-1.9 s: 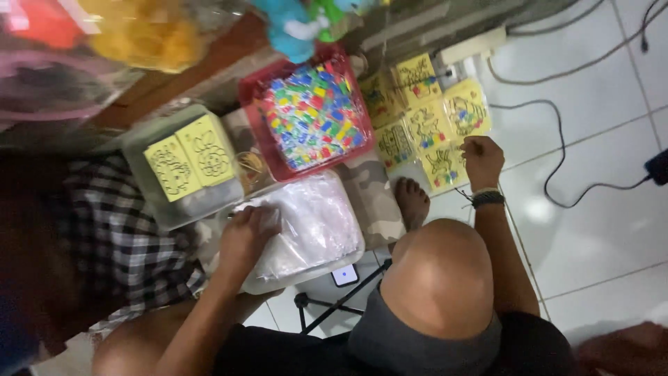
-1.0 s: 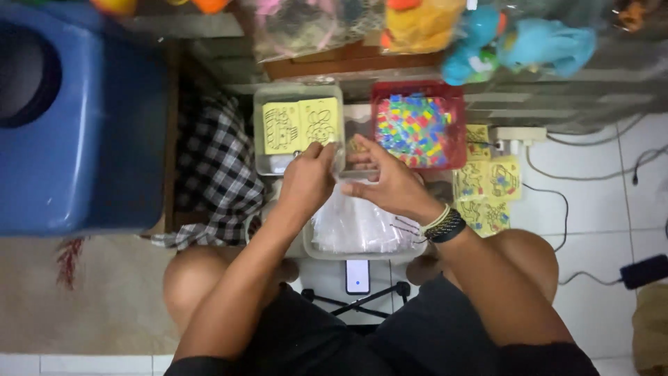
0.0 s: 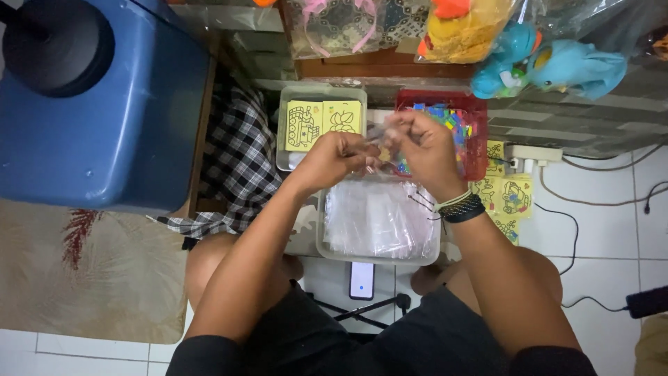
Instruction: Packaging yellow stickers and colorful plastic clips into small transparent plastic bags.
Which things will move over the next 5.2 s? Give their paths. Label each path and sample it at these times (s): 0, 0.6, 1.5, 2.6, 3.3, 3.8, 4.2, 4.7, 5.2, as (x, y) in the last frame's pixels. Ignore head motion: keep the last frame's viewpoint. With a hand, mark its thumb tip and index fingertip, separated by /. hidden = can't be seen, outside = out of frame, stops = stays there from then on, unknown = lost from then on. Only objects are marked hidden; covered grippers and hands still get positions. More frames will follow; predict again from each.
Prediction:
yellow flower sticker card: (341, 117) (341, 117) (333, 144) (436, 108) (434, 101) (417, 122) (400, 135) (383, 144) (391, 143)
small transparent plastic bag: (378, 149) (378, 144) (315, 100) (341, 101) (376, 154) (379, 166) (380, 163) (379, 154) (386, 153)
left hand: (371, 163)/(377, 157) (370, 156)/(371, 143) (313, 115)/(311, 105) (338, 121)/(336, 114) (371, 157)/(371, 151) (375, 168)/(376, 161) (371, 172)/(374, 162) (370, 167)/(368, 163) (371, 174)/(375, 166)
right hand: (390, 134)/(386, 118) (387, 145)/(391, 140) (334, 146)/(343, 125) (468, 112)/(478, 101) (470, 104)/(481, 99) (450, 109)/(453, 95) (426, 118)/(423, 106) (399, 131)/(401, 121) (421, 121)/(418, 119)

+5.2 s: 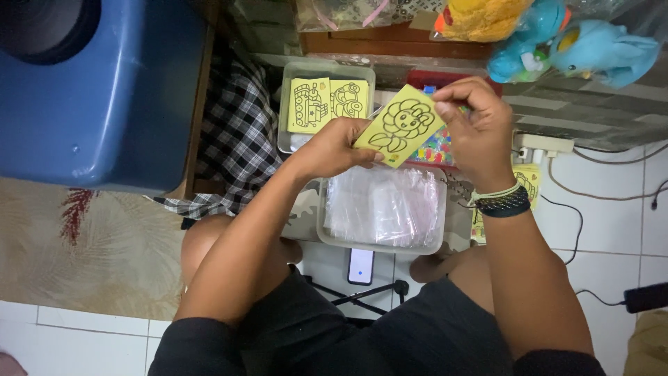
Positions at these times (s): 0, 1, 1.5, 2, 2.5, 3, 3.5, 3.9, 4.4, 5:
yellow flower sticker card: (401, 125) (374, 150) (379, 125) (359, 106) (358, 100) (375, 116) (381, 131) (381, 134) (384, 130) (385, 124)
small transparent plastic bag: (395, 136) (381, 140) (390, 109) (368, 82) (365, 78) (389, 100) (398, 120) (396, 124) (400, 114) (400, 104)
strip of colorful plastic clips: hidden hidden hidden (425, 118) (439, 88) (473, 78) (437, 107) (419, 121) (402, 124) (397, 119)
left hand: (377, 158)/(381, 149) (381, 150)/(390, 118) (368, 133)/(372, 125) (350, 111)/(354, 102) (348, 107)/(353, 95) (363, 125)/(355, 120) (370, 140)/(360, 133) (370, 145)/(362, 136) (379, 141)/(381, 129) (390, 133)/(380, 129)
right hand: (436, 103)/(433, 100) (401, 128)/(401, 123) (436, 97)/(432, 99) (404, 130)/(419, 120) (449, 98)/(450, 88) (487, 90)/(490, 78) (438, 107)/(429, 97) (421, 116)/(416, 100) (431, 95)/(422, 84) (413, 105)/(413, 105)

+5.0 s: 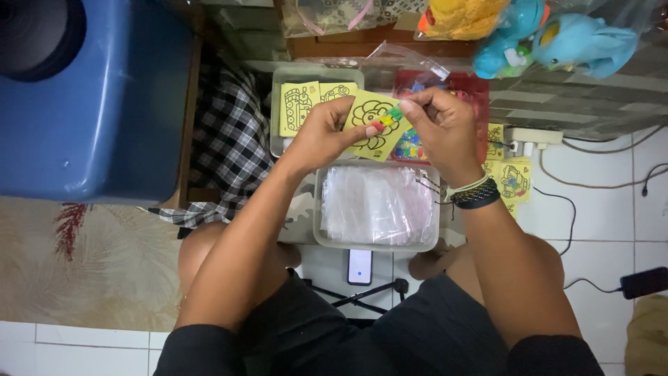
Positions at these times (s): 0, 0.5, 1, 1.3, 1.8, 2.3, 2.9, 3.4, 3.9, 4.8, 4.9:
yellow flower sticker card: (376, 125) (371, 116) (348, 101) (345, 98) (343, 99) (346, 99) (348, 101) (350, 103) (350, 102) (377, 125) (383, 133)
small transparent plastic bag: (389, 104) (377, 96) (351, 81) (348, 79) (345, 80) (349, 80) (352, 83) (354, 84) (354, 83) (388, 112) (395, 119)
strip of colorful plastic clips: (387, 119) (377, 129) (355, 114) (351, 113) (348, 113) (352, 114) (352, 117) (353, 117) (353, 117) (379, 138) (384, 144)
thin wooden stick: hidden hidden hidden hidden hidden hidden hidden hidden (377, 138) (451, 85) (441, 90)
left hand: (382, 133)/(371, 130) (355, 114)/(355, 119) (334, 99)/(341, 88) (329, 98)/(337, 80) (326, 98)/(334, 83) (329, 97)/(337, 87) (333, 100)/(340, 87) (333, 101)/(340, 94) (333, 101)/(340, 90) (364, 126)/(363, 130) (370, 135)/(374, 134)
right hand: (402, 105)/(403, 105) (413, 92)/(411, 79) (388, 152)/(378, 139) (385, 151)/(374, 149) (394, 133)/(382, 127) (393, 121)/(384, 112) (389, 129)/(388, 124) (396, 122)/(393, 121) (383, 136)/(380, 132) (473, 78)/(488, 75) (457, 84)/(471, 79)

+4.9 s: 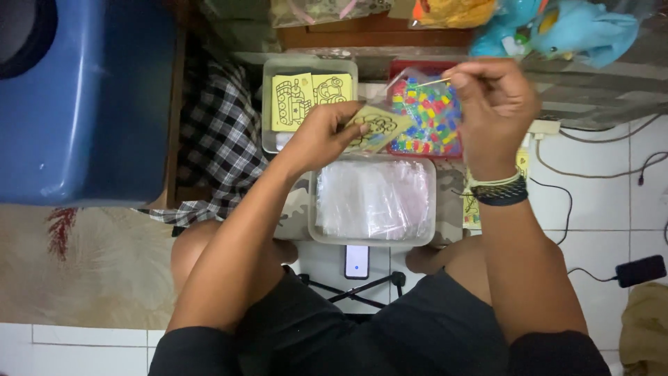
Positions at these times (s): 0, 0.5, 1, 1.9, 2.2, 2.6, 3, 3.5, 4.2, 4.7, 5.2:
yellow flower sticker card: (376, 127) (380, 138) (373, 127) (365, 132) (365, 131) (362, 123) (361, 128) (369, 123) (362, 118) (366, 119) (368, 107)
small transparent plastic bag: (388, 113) (389, 124) (384, 107) (371, 114) (370, 114) (365, 107) (365, 107) (375, 102) (365, 110) (366, 117) (368, 107)
strip of colorful plastic clips: (377, 139) (381, 152) (379, 143) (378, 139) (377, 134) (375, 128) (377, 135) (377, 130) (374, 120) (380, 123) (385, 120)
left hand: (363, 130)/(367, 129) (367, 140)/(373, 137) (363, 127)/(371, 123) (361, 112)/(375, 107) (361, 109)/(378, 104) (349, 99)/(370, 98) (342, 91)/(342, 64) (363, 108)/(369, 83) (347, 101)/(352, 85) (348, 111)/(349, 97) (344, 99)/(338, 98)
right hand: (452, 75)/(466, 70) (384, 109)/(394, 108) (417, 84)/(441, 51) (390, 114)/(397, 113) (389, 112)/(399, 113) (394, 107)/(400, 102) (399, 100)/(400, 116) (401, 87)/(396, 103) (393, 104)/(391, 88) (397, 99)/(400, 99) (395, 93)/(404, 89)

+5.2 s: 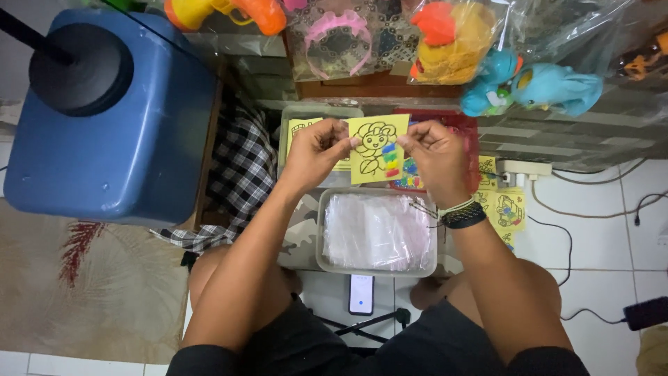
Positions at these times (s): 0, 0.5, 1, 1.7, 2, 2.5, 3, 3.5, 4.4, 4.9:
yellow flower sticker card: (377, 148) (498, 130) (539, 231) (481, 240) (481, 234) (481, 234) hidden hidden hidden hidden
small transparent plastic bag: (377, 148) (498, 130) (537, 230) (481, 240) (481, 234) (481, 234) hidden hidden hidden hidden
strip of colorful plastic clips: (390, 160) (504, 147) (539, 245) (502, 243) (488, 242) (488, 242) hidden hidden hidden hidden
small transparent plastic bag: hidden hidden hidden hidden hidden (380, 225) (376, 223) (372, 227) (390, 168) (382, 158)
left hand: (356, 142)/(351, 141) (353, 152)/(352, 150) (322, 160)/(321, 160) (364, 232)/(365, 208) (359, 226)/(363, 210) (363, 214)/(369, 212) (359, 218)/(361, 219) (351, 231)/(354, 221) (374, 181)/(383, 174) (367, 170)/(372, 161)
right hand: (399, 139)/(406, 135) (512, 130)/(520, 126) (539, 238)/(541, 236) (478, 241)/(477, 242) (489, 232)/(487, 229) (557, 142)/(558, 133) (401, 216)/(399, 212) (435, 187)/(431, 187) (415, 143)/(418, 127) (388, 163)/(405, 125)

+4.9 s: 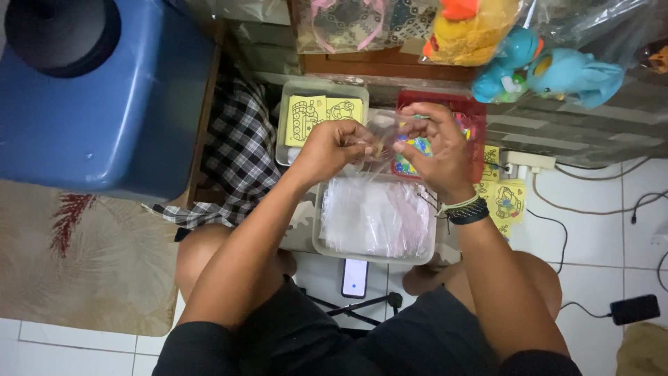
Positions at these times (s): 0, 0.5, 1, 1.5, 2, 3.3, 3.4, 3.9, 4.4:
small transparent plastic bag: (384, 139) (372, 138) (326, 66) (304, 55) (325, 69) (369, 158) (368, 153) (374, 154) (376, 154)
yellow tank sticker card: (306, 118) (306, 118) (306, 118) (337, 122) (381, 127) (408, 143) (411, 133) (420, 125) (422, 126)
left hand: (367, 152)/(373, 142) (356, 142)/(363, 134) (306, 91)/(305, 82) (288, 87)/(286, 75) (308, 93)/(309, 85) (368, 165)/(376, 159) (366, 157)/(375, 155) (369, 157)/(381, 147) (369, 153)/(382, 148)
right hand: (390, 145)/(412, 103) (389, 143)/(392, 139) (346, 136)/(346, 128) (333, 137)/(340, 133) (422, 123)/(423, 114) (430, 115)/(425, 121) (440, 108)/(435, 114) (455, 103)/(447, 104) (457, 106)/(445, 104)

